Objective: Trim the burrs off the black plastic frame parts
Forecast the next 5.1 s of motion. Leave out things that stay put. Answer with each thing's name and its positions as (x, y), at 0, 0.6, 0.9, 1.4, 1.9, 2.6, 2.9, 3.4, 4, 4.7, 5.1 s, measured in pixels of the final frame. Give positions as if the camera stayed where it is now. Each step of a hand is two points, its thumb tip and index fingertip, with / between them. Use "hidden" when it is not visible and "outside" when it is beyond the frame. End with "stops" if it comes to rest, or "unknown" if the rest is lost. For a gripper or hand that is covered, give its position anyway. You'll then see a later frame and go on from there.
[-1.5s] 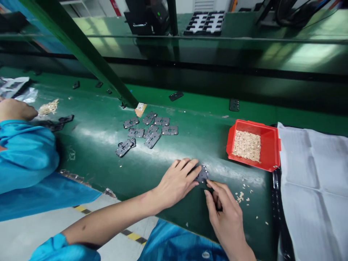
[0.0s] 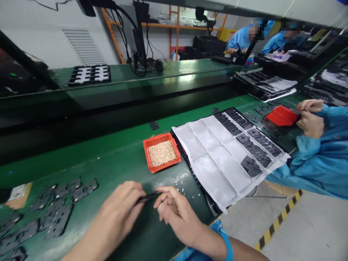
black plastic frame part: (148, 197) (177, 196) (161, 204) (144, 218) (146, 217) (157, 206) (155, 209) (151, 211) stops
left hand: (143, 197)/(146, 199) (170, 206)/(169, 183) (159, 206)/(163, 216) (142, 208)/(149, 223) (143, 206)/(152, 218) (157, 203)/(160, 215) (155, 207)/(160, 222) (152, 206)/(157, 223) (153, 206)/(158, 221) stops
right hand: (157, 206)/(155, 193) (185, 196)/(182, 181) (172, 200)/(168, 194) (166, 212)/(160, 203) (164, 214)/(158, 208) (176, 202)/(173, 191) (181, 203)/(172, 201) (180, 203)/(171, 201) (177, 201)/(168, 203) (174, 199)/(173, 205) (177, 199)/(172, 198)

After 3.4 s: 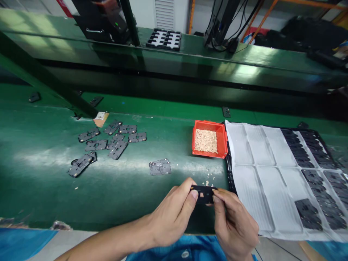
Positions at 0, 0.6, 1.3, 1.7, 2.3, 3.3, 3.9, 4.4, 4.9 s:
black plastic frame part: (204, 195) (203, 195) (203, 196) (203, 196) (190, 202) (186, 201) (195, 193) (193, 192) (191, 194)
left hand: (199, 189)/(196, 205) (199, 188)/(196, 204) (198, 188)/(195, 204) (197, 188)/(194, 202) (183, 195)/(182, 213) (177, 193)/(176, 210) (184, 190)/(185, 202) (183, 187)/(184, 200) (180, 182)/(179, 198)
right hand: (217, 200)/(214, 195) (215, 197)/(210, 194) (213, 193)/(211, 197) (216, 196)/(214, 192) (202, 203)/(196, 197) (196, 200)/(191, 198) (208, 197)/(211, 190) (199, 197)/(198, 179) (197, 201)/(194, 186)

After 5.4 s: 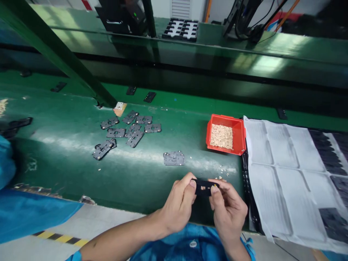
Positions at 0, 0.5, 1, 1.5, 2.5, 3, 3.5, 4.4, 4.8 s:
black plastic frame part: (205, 187) (203, 189) (197, 188) (192, 188) (174, 160) stops
black plastic frame part: (150, 96) (150, 96) (150, 96) (150, 96) (150, 96) (171, 93) (193, 105) (194, 164) (192, 172)
left hand: (195, 178)/(193, 196) (192, 183)/(193, 196) (184, 179)/(183, 194) (180, 181)/(177, 192) (163, 160)/(160, 156) (176, 102)/(171, 96) (186, 110)/(186, 113) (191, 160)/(189, 173) (192, 163)/(190, 175)
right hand: (213, 185)/(208, 183) (211, 182)/(206, 186) (203, 184)/(201, 184) (195, 178)/(195, 185) (191, 175)/(193, 167) unknown

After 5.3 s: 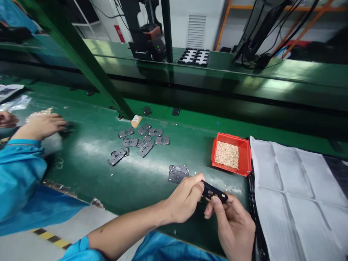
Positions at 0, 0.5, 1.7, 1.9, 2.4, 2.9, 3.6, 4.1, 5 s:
black plastic frame part: (213, 192) (249, 206) (237, 207) (236, 209) (234, 209) (233, 210) (226, 205) (226, 206) (225, 208)
left hand: (204, 181)/(200, 194) (230, 206)/(230, 209) (230, 205)/(221, 219) (231, 206)/(218, 221) (234, 209)/(218, 221) (230, 207)/(216, 222) (226, 203)/(214, 220) (227, 207)/(215, 223) (225, 207)/(214, 224)
right hand: (214, 196)/(212, 205) (239, 206)/(235, 209) (246, 216)/(244, 210) (245, 219)/(242, 213) (244, 221)/(240, 218) (247, 220)/(243, 217) (241, 216)/(238, 213) (243, 214)/(240, 214) (243, 220)/(242, 217)

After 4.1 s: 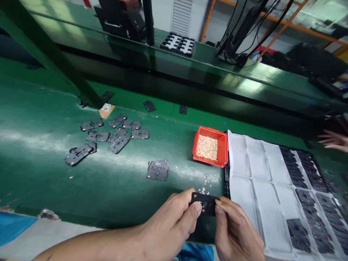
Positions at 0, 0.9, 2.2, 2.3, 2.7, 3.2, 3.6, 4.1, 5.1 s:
black plastic frame part: (205, 204) (205, 205) (202, 207) (201, 207) (203, 208) (200, 208) (197, 205) (196, 190) (193, 195)
left hand: (206, 201)/(194, 218) (204, 201)/(192, 219) (200, 202)/(188, 223) (199, 202)/(189, 222) (199, 205)/(190, 224) (196, 205)/(188, 225) (194, 201)/(186, 220) (189, 185)/(187, 197) (184, 183)/(184, 198)
right hand: (219, 204)/(217, 204) (219, 209)/(219, 208) (217, 210)/(213, 214) (217, 213)/(215, 213) (217, 212)/(213, 211) (216, 210)/(211, 209) (213, 211)/(207, 213) (201, 188)/(201, 183) (199, 198)/(196, 192)

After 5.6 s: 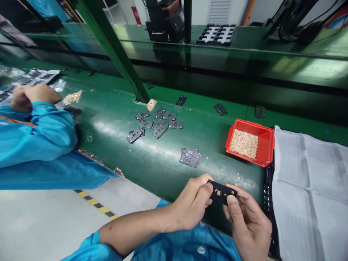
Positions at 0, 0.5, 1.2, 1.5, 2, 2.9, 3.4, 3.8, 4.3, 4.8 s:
black plastic frame part: (222, 193) (214, 193) (217, 208) (215, 212) (205, 199) (220, 188) (196, 170) (191, 161) stops
black plastic frame part: (181, 101) (181, 101) (181, 101) (181, 101) (181, 101) (181, 101) (181, 101) (181, 101) (217, 107) (297, 134)
left hand: (210, 181)/(208, 196) (203, 179)/(200, 193) (205, 194)/(202, 212) (203, 201)/(202, 217) (193, 186)/(191, 203) (208, 184)/(207, 194) (190, 169)/(193, 166) (184, 145)/(185, 144) (215, 108)/(209, 105) (243, 131)/(226, 133)
right hand: (228, 198)/(226, 188) (219, 197)/(216, 190) (227, 208)/(220, 205) (224, 207)/(218, 211) (214, 196)/(208, 197) (212, 185)/(214, 184) (226, 193)/(223, 186) (219, 189)/(215, 185) (216, 192)/(213, 187) (236, 186)/(239, 175)

